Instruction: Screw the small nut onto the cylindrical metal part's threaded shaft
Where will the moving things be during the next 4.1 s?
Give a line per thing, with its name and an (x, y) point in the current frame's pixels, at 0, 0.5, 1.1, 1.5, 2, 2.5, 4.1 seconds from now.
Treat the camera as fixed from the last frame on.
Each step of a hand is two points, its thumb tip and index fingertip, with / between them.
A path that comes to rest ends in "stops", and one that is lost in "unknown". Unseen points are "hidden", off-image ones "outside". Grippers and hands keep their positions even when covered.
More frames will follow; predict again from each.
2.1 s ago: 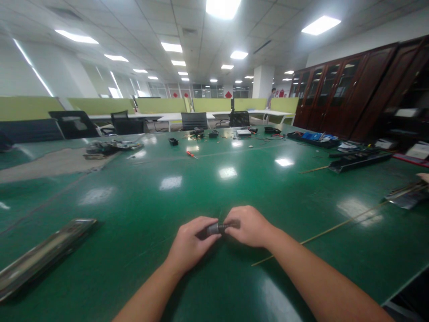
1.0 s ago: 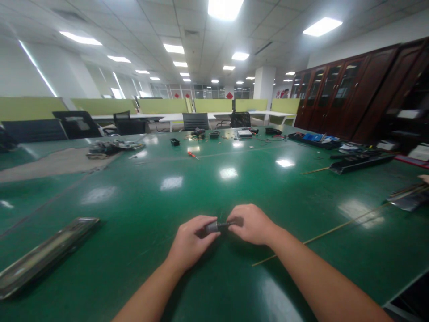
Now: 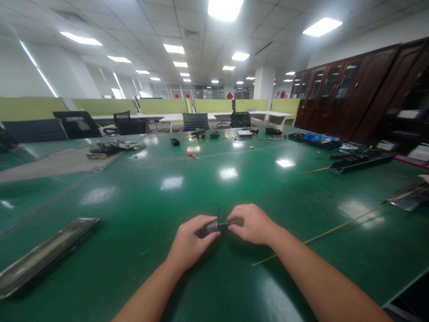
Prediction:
cylindrical metal part with threaded shaft: (213, 227) (213, 227) (213, 226) (213, 226) (211, 224) (195, 209) hidden
left hand: (217, 233)/(218, 221) (217, 233)/(218, 220) (217, 232)/(217, 220) (216, 232)/(217, 220) (216, 230)/(216, 218) (200, 211)/(195, 203) (200, 233)/(189, 222)
right hand: (230, 227)/(227, 224) (231, 226)/(229, 223) (233, 225)/(230, 223) (234, 225)/(231, 223) (236, 223)/(233, 221) (241, 214)/(241, 212) (236, 213)/(237, 209)

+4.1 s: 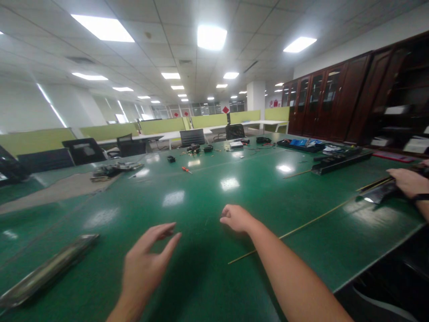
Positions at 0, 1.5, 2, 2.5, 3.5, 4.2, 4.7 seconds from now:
cylindrical metal part with threaded shaft: hidden hidden hidden (155, 233) (203, 229) stops
right hand: (221, 221)/(222, 217) (221, 226)/(219, 219) (221, 226)/(219, 220) (221, 225)/(219, 212) (213, 230)/(209, 225) stops

